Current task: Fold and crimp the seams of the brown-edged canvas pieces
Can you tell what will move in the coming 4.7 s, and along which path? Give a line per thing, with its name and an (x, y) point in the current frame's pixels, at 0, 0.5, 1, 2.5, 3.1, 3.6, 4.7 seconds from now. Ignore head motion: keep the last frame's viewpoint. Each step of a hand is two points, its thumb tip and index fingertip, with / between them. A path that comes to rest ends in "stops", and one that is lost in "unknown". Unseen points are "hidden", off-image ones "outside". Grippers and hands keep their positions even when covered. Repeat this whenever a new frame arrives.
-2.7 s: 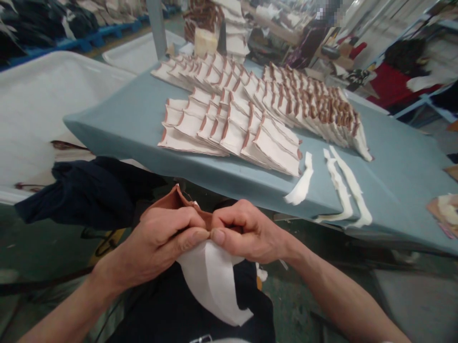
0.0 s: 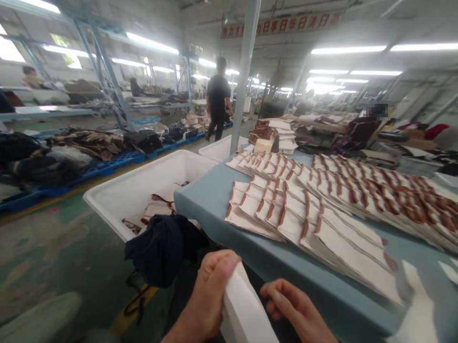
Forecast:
brown-edged canvas piece: (248, 223) (248, 223) (252, 219) (277, 292) (296, 336) (275, 318) outside

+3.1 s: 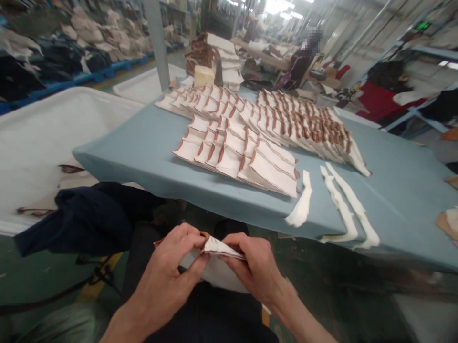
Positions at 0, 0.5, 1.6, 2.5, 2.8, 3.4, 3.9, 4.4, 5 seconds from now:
brown-edged canvas piece: (213, 259) (197, 254) (201, 279) (191, 249) (193, 248) (214, 275) (215, 279) (202, 268) (213, 282)
left hand: (203, 248)/(210, 253) (190, 253)/(195, 264) (192, 269)/(191, 288) (198, 256)/(201, 267) (199, 259)/(201, 272) (206, 258)/(203, 275) (209, 257)/(200, 280) (199, 255)/(198, 271) (195, 255)/(191, 272)
right hand: (220, 254)/(220, 252) (191, 268)/(207, 263) (191, 276)/(202, 270) (204, 253)/(204, 256) (206, 258)/(206, 261) (210, 263)/(213, 265) (205, 263)/(208, 261) (207, 268)/(209, 268) (202, 264)/(205, 271)

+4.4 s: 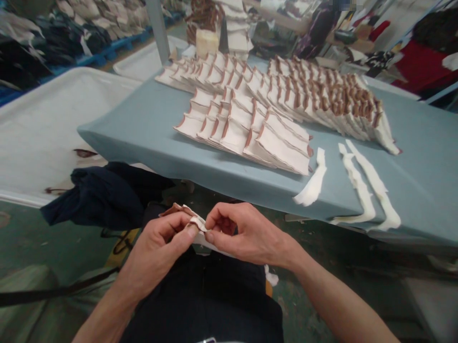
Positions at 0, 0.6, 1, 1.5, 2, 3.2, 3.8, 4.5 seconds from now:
brown-edged canvas piece: (200, 236) (212, 250) (203, 241) (201, 244) (214, 260) (207, 248) (212, 250) (212, 255)
left hand: (198, 225)/(198, 240) (194, 224)/(191, 241) (196, 224)/(193, 239) (195, 230)/(194, 241) (197, 231)/(195, 240) (197, 227)/(194, 243) (205, 224)/(198, 242) (209, 229)/(205, 244)
right hand: (207, 237)/(208, 237) (201, 233)/(204, 240) (199, 227)/(208, 232) (197, 229)/(205, 231) (204, 232)/(205, 240) (204, 233)/(204, 235) (209, 221)/(212, 229) (231, 171)/(227, 173)

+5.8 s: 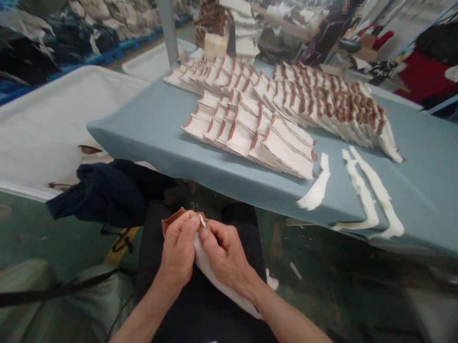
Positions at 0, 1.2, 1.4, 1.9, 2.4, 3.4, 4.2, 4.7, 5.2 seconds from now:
brown-edged canvas piece: (204, 257) (249, 243) (255, 241) (267, 236) (279, 229) (278, 234) (273, 237) (275, 236) (280, 230)
white fabric strip: (321, 181) (321, 181) (321, 181) (328, 176) (330, 178) (327, 177) (324, 170) (348, 137) (376, 98)
right hand: (199, 229)/(209, 250) (259, 222)/(259, 226) (310, 212)/(311, 205) (304, 195)/(306, 191) (329, 189)/(322, 186) (327, 179)/(318, 192) (347, 149)/(341, 155) unknown

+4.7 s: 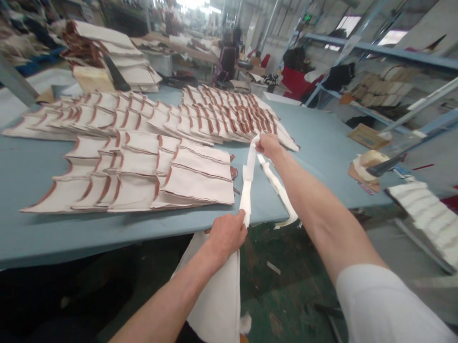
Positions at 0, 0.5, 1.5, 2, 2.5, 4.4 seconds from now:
brown-edged canvas piece: (215, 297) (217, 285) outside hidden hidden outside
white fabric strip: (253, 151) (258, 116) outside outside hidden hidden
left hand: (245, 230)/(240, 219) (246, 228)/(241, 219) (112, 327)/(142, 264) outside outside outside

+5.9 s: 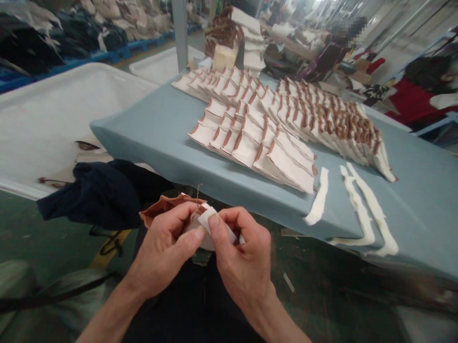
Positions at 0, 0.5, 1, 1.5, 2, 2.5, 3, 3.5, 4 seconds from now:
brown-edged canvas piece: (188, 219) (189, 219) (188, 220) (189, 220) (191, 222) (202, 245) (211, 265) (222, 272) (222, 269)
white fabric strip: (208, 219) (208, 218) (207, 218) (206, 216) (207, 214) (215, 255) (205, 273) (207, 271) (218, 271)
left hand: (206, 227)/(211, 227) (203, 221)/(209, 225) (206, 224)/(211, 223) (205, 215)/(210, 224) (204, 212)/(208, 223) (200, 219)/(201, 235) (197, 234)/(190, 260) (207, 236)/(198, 259) (212, 232)/(206, 255)
right hand: (213, 215)/(213, 230) (209, 213)/(209, 229) (209, 213)/(209, 226) (208, 213)/(208, 225) (207, 212)/(206, 224) (200, 220)/(209, 212) (182, 256)/(215, 234) (196, 240)/(229, 241) (217, 229)/(234, 242)

